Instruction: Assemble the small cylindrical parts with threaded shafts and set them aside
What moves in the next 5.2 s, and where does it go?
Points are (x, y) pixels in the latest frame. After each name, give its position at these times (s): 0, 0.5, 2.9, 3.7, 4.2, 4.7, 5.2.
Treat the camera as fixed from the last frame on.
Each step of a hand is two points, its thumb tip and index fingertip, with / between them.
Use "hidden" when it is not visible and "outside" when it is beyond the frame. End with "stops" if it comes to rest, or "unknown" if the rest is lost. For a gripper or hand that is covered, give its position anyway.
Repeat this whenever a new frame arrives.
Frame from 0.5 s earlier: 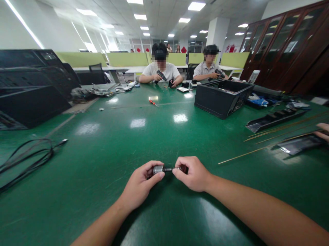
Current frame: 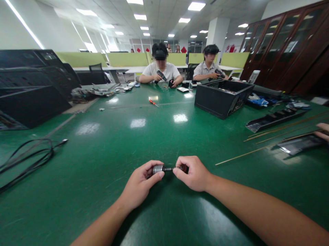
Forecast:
metal cylindrical part with shaft: hidden hidden hidden hidden hidden (114, 182) (163, 177)
small coil spring: (181, 167) (183, 165) (175, 194) hidden hidden hidden hidden
left hand: (165, 173)/(164, 166) (162, 170)/(163, 166) (179, 194)/(186, 189) unknown
right hand: (174, 171)/(179, 174) (175, 168)/(181, 172) (176, 202)/(172, 196) (172, 201)/(166, 192) (171, 203)/(166, 194) (170, 202)/(164, 183) (173, 184)/(168, 171)

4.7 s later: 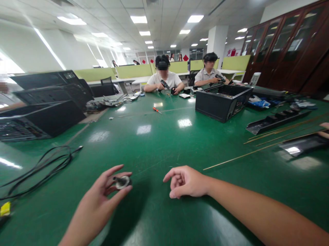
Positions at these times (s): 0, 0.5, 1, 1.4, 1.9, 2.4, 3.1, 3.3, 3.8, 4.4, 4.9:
metal cylindrical part with shaft: (122, 182) (164, 178) stops
left hand: (138, 181)/(132, 166) (167, 184)/(167, 173) (168, 183)/(166, 176) (168, 183)/(167, 176) (168, 183)/(167, 176) stops
right hand: (169, 201)/(165, 184) (174, 185)/(169, 173) (172, 183)/(169, 179) (171, 182)/(171, 179) stops

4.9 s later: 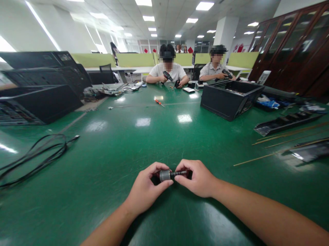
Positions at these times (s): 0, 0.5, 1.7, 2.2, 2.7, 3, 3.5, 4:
metal cylindrical part with shaft: (167, 176) (167, 175) (165, 174) (165, 174) (164, 173) (163, 173) (162, 173) (158, 166)
small coil spring: (180, 173) (181, 172) (182, 171) (182, 170) (183, 169) (183, 169) (184, 167) hidden
left hand: (171, 181)/(169, 172) (171, 180)/(168, 171) (170, 179)/(167, 171) (169, 179)/(166, 170) (169, 179)/(165, 170) (169, 178)/(165, 169) (168, 178)/(165, 168) (164, 169)/(160, 161)
right hand: (177, 179)/(177, 177) (177, 178)/(178, 176) (178, 177)/(179, 175) (178, 176)/(179, 175) (179, 174)/(180, 174) (179, 173)/(181, 174) (179, 170)/(182, 172) (180, 167)/(183, 170)

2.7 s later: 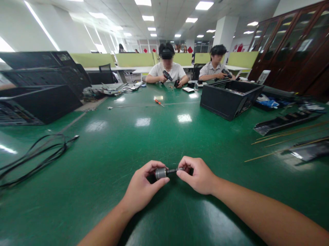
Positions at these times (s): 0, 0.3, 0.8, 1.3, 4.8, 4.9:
metal cylindrical part with shaft: (163, 173) (162, 173) (161, 172) (157, 165) hidden hidden
left hand: (168, 178)/(165, 169) (168, 178)/(165, 169) (167, 177)/(164, 168) (163, 169)/(160, 161) unknown
right hand: (178, 173)/(180, 174) (178, 173)/(180, 174) (179, 169)/(182, 172) (179, 167)/(182, 170) (174, 198)/(166, 185) (175, 189)/(170, 175)

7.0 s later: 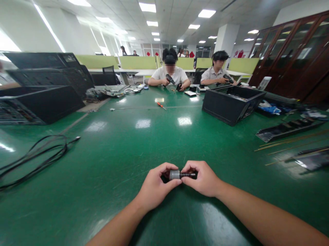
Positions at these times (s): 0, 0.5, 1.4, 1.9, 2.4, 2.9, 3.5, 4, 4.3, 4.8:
metal cylindrical part with shaft: (177, 174) (176, 174) (176, 174) (176, 174) (176, 174) (174, 172) (173, 171) stops
small coil spring: (187, 175) (187, 175) (186, 174) (186, 174) (186, 173) (187, 171) (187, 170) (188, 168) (190, 167) (192, 167)
left hand: (180, 180)/(178, 172) (180, 180)/(178, 172) (179, 179)/(178, 172) (180, 179)/(177, 171) (179, 179)/(177, 171) (177, 177)/(174, 169) (177, 176)/(174, 167) stops
right hand: (183, 179)/(183, 178) (183, 179)/(183, 178) (184, 178)/(184, 177) (183, 179)/(183, 177) (182, 178)/(185, 178) (182, 176)/(185, 177) (183, 174)/(186, 175) (183, 172)/(186, 174) (184, 171)/(187, 173) (185, 169)/(189, 172)

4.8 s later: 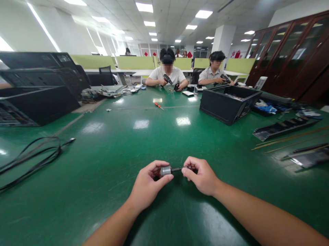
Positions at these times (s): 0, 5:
right hand: (182, 170)/(185, 173) (177, 201)/(171, 192)

